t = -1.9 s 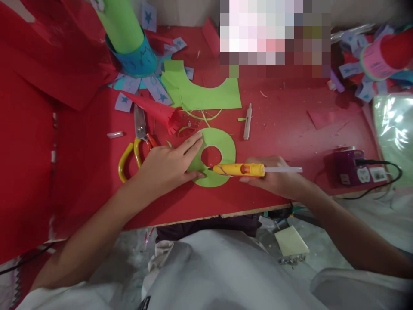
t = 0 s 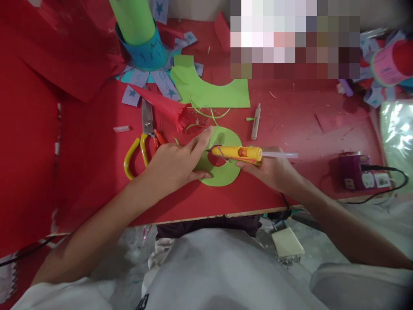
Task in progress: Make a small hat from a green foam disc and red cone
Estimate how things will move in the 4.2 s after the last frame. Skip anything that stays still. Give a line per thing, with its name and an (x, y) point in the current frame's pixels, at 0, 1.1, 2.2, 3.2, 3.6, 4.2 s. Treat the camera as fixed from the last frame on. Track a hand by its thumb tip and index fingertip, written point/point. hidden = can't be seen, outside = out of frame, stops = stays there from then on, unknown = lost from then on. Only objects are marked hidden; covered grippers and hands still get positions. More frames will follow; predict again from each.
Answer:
yellow hot glue gun: (242, 153) (245, 149) (244, 151) (260, 151) (292, 153) (295, 137)
left hand: (204, 173)/(208, 130) (205, 172)/(209, 130) (204, 174)/(208, 131) (203, 173)/(208, 132) (207, 166)/(212, 130) (160, 117)/(176, 91)
right hand: (233, 162)/(235, 159) (237, 157)/(237, 155) (236, 161)/(235, 157) (245, 160)/(245, 157) (282, 164)/(285, 150) (300, 150)/(304, 136)

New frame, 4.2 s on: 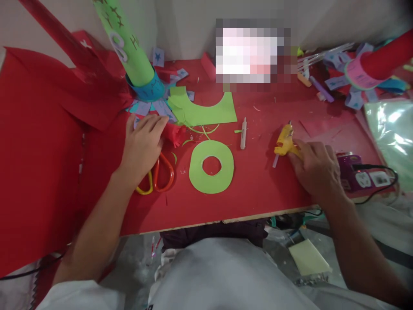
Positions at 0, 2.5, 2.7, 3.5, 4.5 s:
yellow hot glue gun: (286, 144) (301, 147) stops
green foam ring disc: (212, 166) (214, 163) (212, 161) (210, 149) (216, 131)
red paper cone: (170, 132) hidden (262, 107) (224, 134) (215, 127)
left hand: (161, 137)/(172, 116) (195, 157)/(194, 159) (194, 149)/(194, 152) (196, 138)/(189, 140) (195, 122)/(187, 127)

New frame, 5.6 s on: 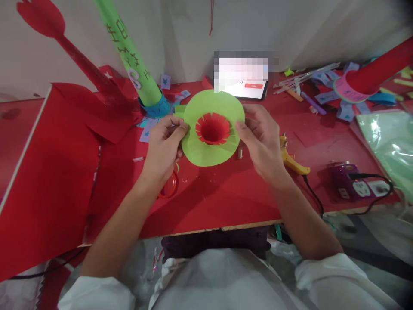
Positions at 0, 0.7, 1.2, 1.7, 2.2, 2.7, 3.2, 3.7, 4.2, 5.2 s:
green foam ring disc: (212, 128) (215, 128) (213, 129) (213, 131) (213, 132) (213, 132) (213, 133) (212, 131) (216, 148) (209, 163)
red paper cone: (212, 130) (215, 127) (213, 128) (213, 129) (213, 130) (213, 130) (212, 130) (213, 136) (215, 168) (213, 154)
left hand: (190, 126)/(184, 129) (199, 122)/(194, 124) (194, 118)/(191, 118) (206, 124)/(195, 115) (207, 124)/(197, 114) (186, 126)/(183, 115) (200, 157)/(202, 139) (204, 152)/(205, 152) (208, 152)/(207, 155) (199, 149)/(199, 141)
right hand: (237, 121)/(234, 114) (235, 117)/(235, 113) (231, 120)/(231, 117) (235, 117)/(231, 118) (226, 120)/(229, 119) (227, 121)/(230, 119) (228, 122)/(228, 117) (225, 125)/(225, 125) (230, 166)/(232, 158) (208, 156)/(212, 155)

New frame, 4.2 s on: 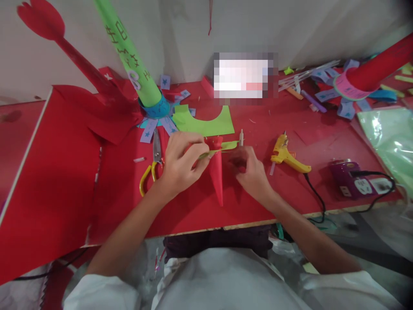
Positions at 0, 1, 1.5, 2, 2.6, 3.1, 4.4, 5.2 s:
green foam ring disc: (216, 147) (210, 163) (213, 168) (213, 169) (214, 168) stops
red paper cone: (216, 168) (214, 153) (213, 161) (214, 161) stops
left hand: (209, 151)/(207, 154) (200, 149)/(199, 141) (197, 159)/(203, 148) (200, 162)/(206, 155) (198, 160)/(205, 153) (210, 180)/(211, 154) (213, 171)/(215, 149) (224, 159)/(222, 160)
right hand: (230, 165)/(233, 158) (208, 156)/(213, 155) (208, 167)/(208, 159) (210, 168)/(210, 162) (209, 169)/(209, 162) (211, 171)/(210, 162) (211, 172)/(211, 163) (228, 197)/(224, 180)

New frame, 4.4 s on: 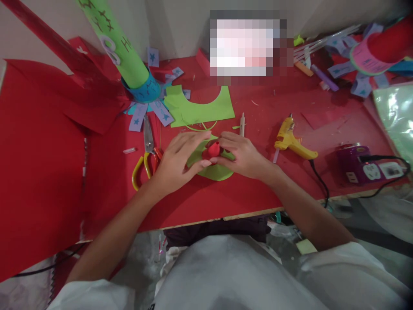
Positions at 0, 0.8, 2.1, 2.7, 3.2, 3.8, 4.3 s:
left hand: (211, 161)/(213, 135) (223, 146)/(221, 148) (224, 145)/(221, 148) (225, 147)/(223, 147) (200, 177)/(201, 158) (202, 174)/(202, 157) (201, 167)/(202, 154)
right hand: (208, 162)/(209, 152) (228, 188)/(223, 170) (223, 174)/(216, 150) (208, 163)/(204, 147) (207, 164)/(203, 151) (208, 161)/(204, 150) (208, 161)/(205, 150)

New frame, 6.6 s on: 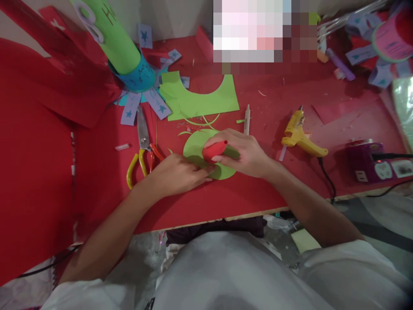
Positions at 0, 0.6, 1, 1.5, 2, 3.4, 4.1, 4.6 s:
green foam ring disc: (210, 154) (211, 155) (211, 155) (210, 156) (213, 160) (220, 156) stops
red paper cone: (215, 150) (214, 150) (215, 151) (221, 149) (220, 154) (231, 149) stops
left hand: (208, 176)/(212, 168) (213, 176)/(213, 167) (210, 172)/(205, 170) (181, 131)/(185, 134) (192, 140)/(196, 140) (207, 164)/(212, 158) (207, 165)/(214, 157) (207, 163)/(211, 156)
right hand: (210, 160)/(206, 148) (210, 161)/(205, 148) (211, 161)/(207, 148) (217, 163)/(209, 152) (221, 162)/(207, 155) (222, 150)/(225, 150) stops

